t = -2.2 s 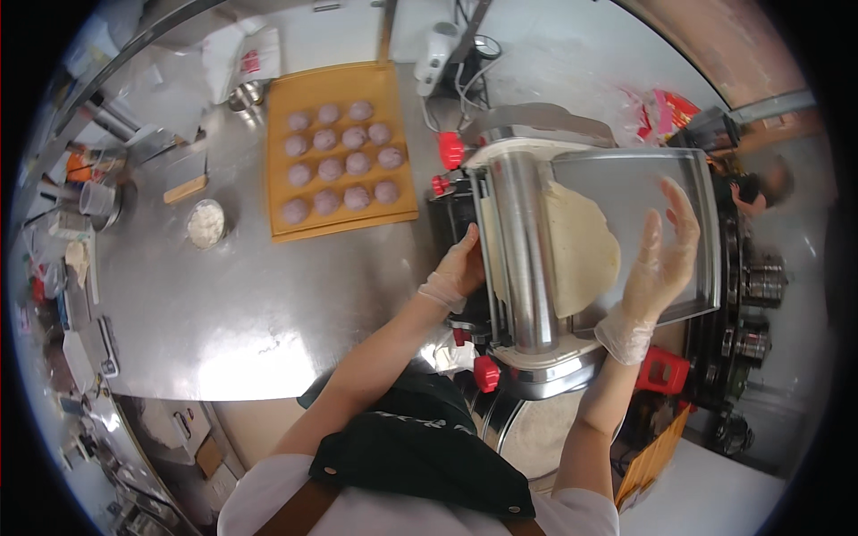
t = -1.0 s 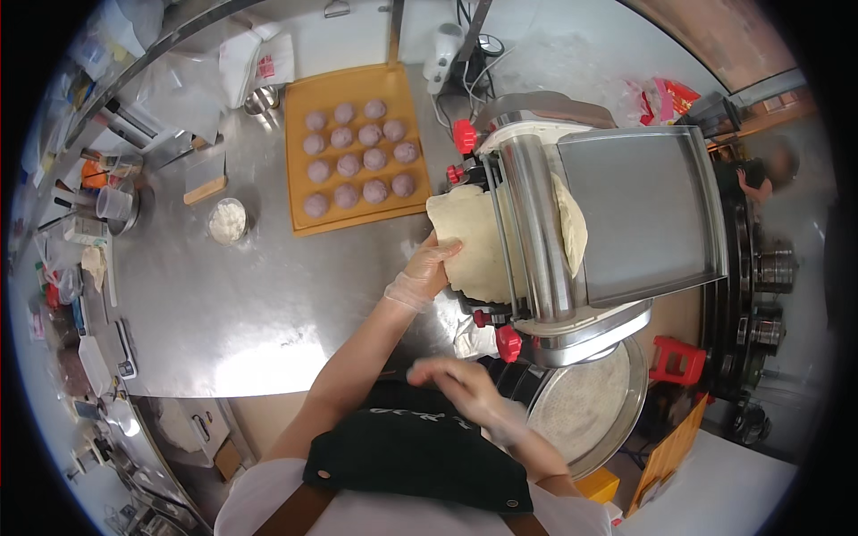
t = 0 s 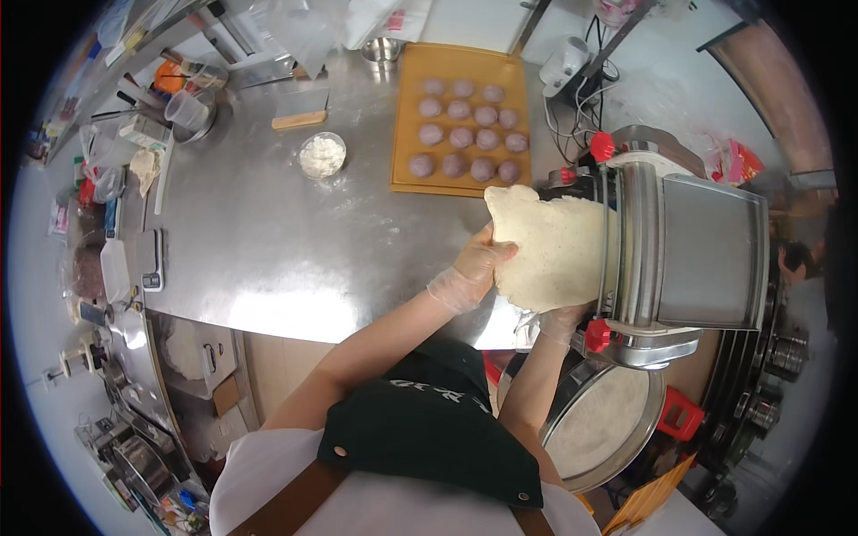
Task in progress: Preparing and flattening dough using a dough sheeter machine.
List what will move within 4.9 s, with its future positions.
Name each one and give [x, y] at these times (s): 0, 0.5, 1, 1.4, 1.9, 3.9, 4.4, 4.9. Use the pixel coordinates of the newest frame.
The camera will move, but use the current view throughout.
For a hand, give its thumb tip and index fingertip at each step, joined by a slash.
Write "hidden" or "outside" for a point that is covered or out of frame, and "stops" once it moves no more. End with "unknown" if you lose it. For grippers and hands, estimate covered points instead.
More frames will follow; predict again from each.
pale dough sheet: [554, 251] [369, 268] [368, 267] [397, 275] stops
left hand: [520, 247]/[519, 217] [330, 262]/[316, 244] [428, 289]/[416, 246] [515, 228]/[494, 195] [599, 140]/[589, 163] [602, 160]/[588, 151] [596, 136]/[588, 160] [592, 167]/[592, 139]
right hand: [577, 271]/[576, 246] [461, 300]/[454, 287] [562, 338]/[556, 320] [688, 338]/[699, 319] [683, 333]/[695, 315] [675, 325]/[680, 312] stops

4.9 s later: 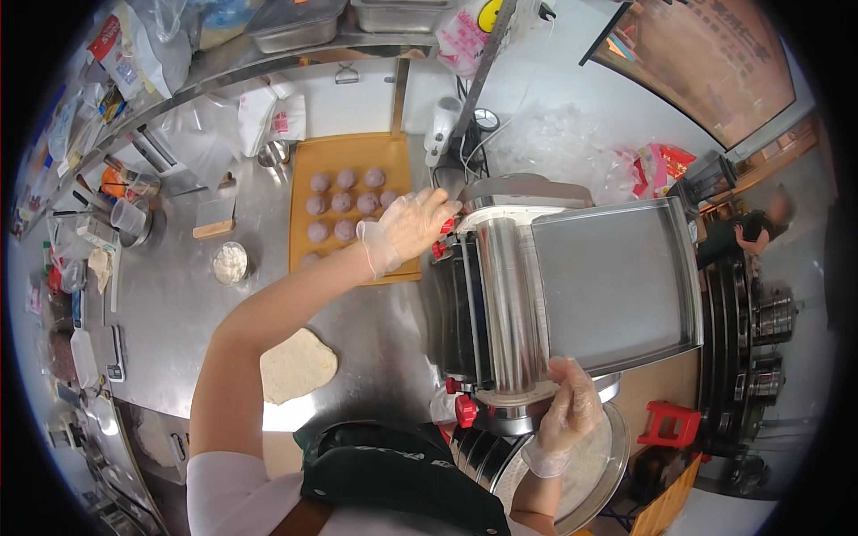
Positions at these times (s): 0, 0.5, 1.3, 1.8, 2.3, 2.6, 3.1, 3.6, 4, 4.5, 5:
left hand: [455, 233]/[450, 203] [460, 213]/[449, 225] [479, 410]/[472, 398] [482, 381]/[481, 416] [473, 393]/[470, 411] [485, 403]/[472, 396] [485, 423]/[475, 419] [475, 409]/[469, 377] [492, 389]/[483, 429] [479, 427]/[473, 398] [484, 437]/[475, 422]
right hand: [569, 377]/[569, 361] [570, 377]/[572, 359] [572, 362]/[573, 345] [576, 358]/[578, 342] [573, 359]/[577, 341] [574, 359]/[576, 341] [574, 359]/[577, 341] [577, 360]/[577, 343] [578, 365]/[575, 346] [580, 374]/[579, 356] [586, 381]/[586, 362]

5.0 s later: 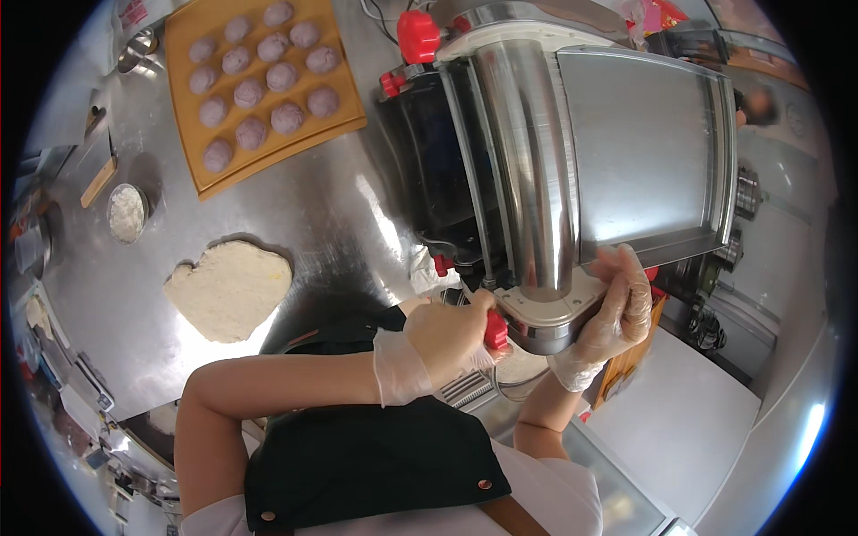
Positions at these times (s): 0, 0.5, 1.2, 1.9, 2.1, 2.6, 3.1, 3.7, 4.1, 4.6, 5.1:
pale dough sheet: [228, 289] [228, 289] [229, 294] [661, 169] [641, 154] [616, 152] [635, 194] [586, 150] [571, 158] [525, 144] [493, 149]
left hand: [500, 338]/[485, 318] [326, 283]/[318, 257] [211, 305]/[205, 298] [563, 138]/[559, 77] [454, 110]/[449, 64] [371, 161]/[381, 139] [352, 179]/[362, 163] [415, 110]/[446, 121] [438, 133]/[455, 126] [420, 147]/[424, 127] [401, 155]/[403, 133]
right hand: [620, 272]/[623, 250] [377, 294]/[383, 269] [267, 285]/[276, 263] [717, 180]/[721, 155] [706, 173]/[708, 148] [685, 168]/[712, 153] [624, 198]/[690, 191] [642, 213]/[696, 206] [646, 223]/[700, 215] [423, 337]/[417, 323] [431, 215]/[415, 186]

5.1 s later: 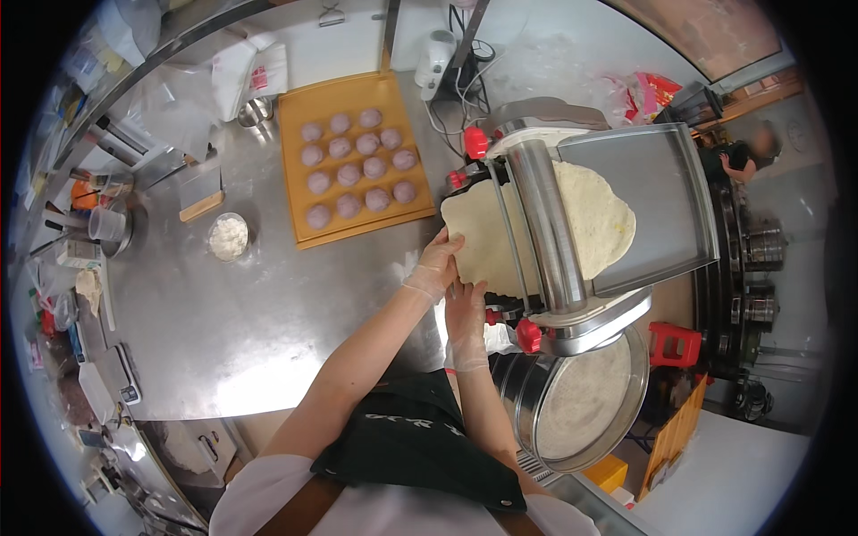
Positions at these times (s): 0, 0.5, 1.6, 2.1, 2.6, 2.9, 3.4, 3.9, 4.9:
pale dough sheet: [530, 230] [508, 238] [458, 253] [426, 258] [395, 279] [309, 323] [311, 323] [309, 323] [289, 320]
left hand: [462, 235]/[464, 221] [436, 228]/[454, 225] [387, 221]/[412, 206] [358, 223]/[386, 211] [311, 273]/[333, 263] [233, 323]/[257, 319] [262, 344]/[249, 344] [257, 343]/[250, 342] [271, 339]/[248, 312]
right hand: [484, 282]/[472, 264] [472, 280]/[458, 272] [470, 256]/[453, 240] [499, 262]/[489, 247] [469, 273]/[457, 260] [396, 299]/[386, 293] [406, 313]/[400, 305] [393, 302]/[395, 299] [323, 309]/[326, 300]

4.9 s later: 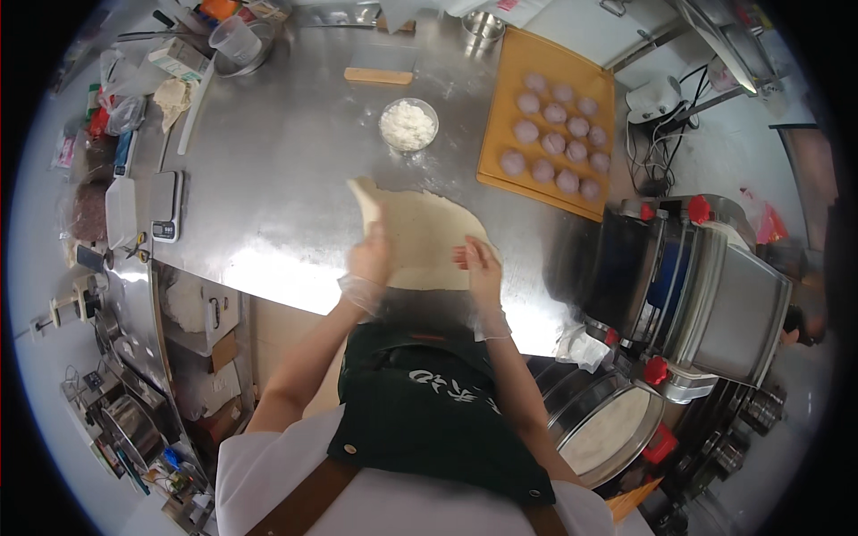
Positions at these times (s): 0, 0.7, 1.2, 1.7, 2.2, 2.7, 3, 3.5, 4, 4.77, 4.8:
pale dough sheet: [422, 239] [457, 243] [457, 247] [487, 251] [758, 330] [721, 307] [738, 325] [704, 300] [691, 292] [678, 289] [677, 289]
left hand: [387, 246]/[380, 208] [455, 251]/[446, 210] [431, 249]/[424, 212] [457, 232]/[459, 212] [783, 303]/[787, 286] [745, 280]/[749, 263] [744, 272]/[757, 255] [648, 260]/[650, 262] [641, 261]/[645, 262] [627, 252]/[632, 253] [626, 253]/[631, 253]
right hand: [468, 248]/[470, 240] [457, 261]/[475, 233] [493, 242]/[504, 242] [505, 277]/[515, 260] [754, 370]/[758, 361] [719, 346]/[733, 340] [723, 387]/[737, 388] [689, 417]/[703, 409] [677, 420]/[686, 412] [606, 381]/[605, 369] [605, 380]/[604, 367]

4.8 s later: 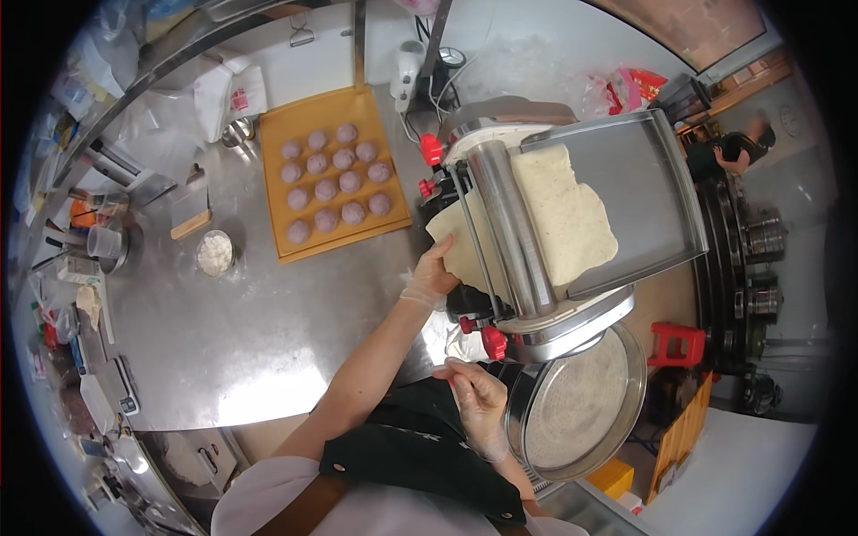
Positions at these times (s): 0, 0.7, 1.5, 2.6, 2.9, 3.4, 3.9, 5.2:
pale dough sheet: [536, 225] [502, 233] [457, 246] [409, 282] [310, 332] [233, 343] [219, 348] [229, 350]
left hand: [448, 234]/[462, 228] [438, 246]/[437, 235] [397, 248]/[398, 235] [316, 295]/[323, 281] [242, 339]/[248, 328] [238, 347]/[214, 324] [196, 361]/[184, 348] [285, 371]/[268, 336]
right hand: [455, 379]/[448, 366] [447, 373]/[442, 361] [425, 366]/[418, 355] [458, 283]/[442, 274] [389, 322]/[372, 314] [271, 350]/[263, 325] [236, 254]/[232, 242] [250, 323]/[244, 307]

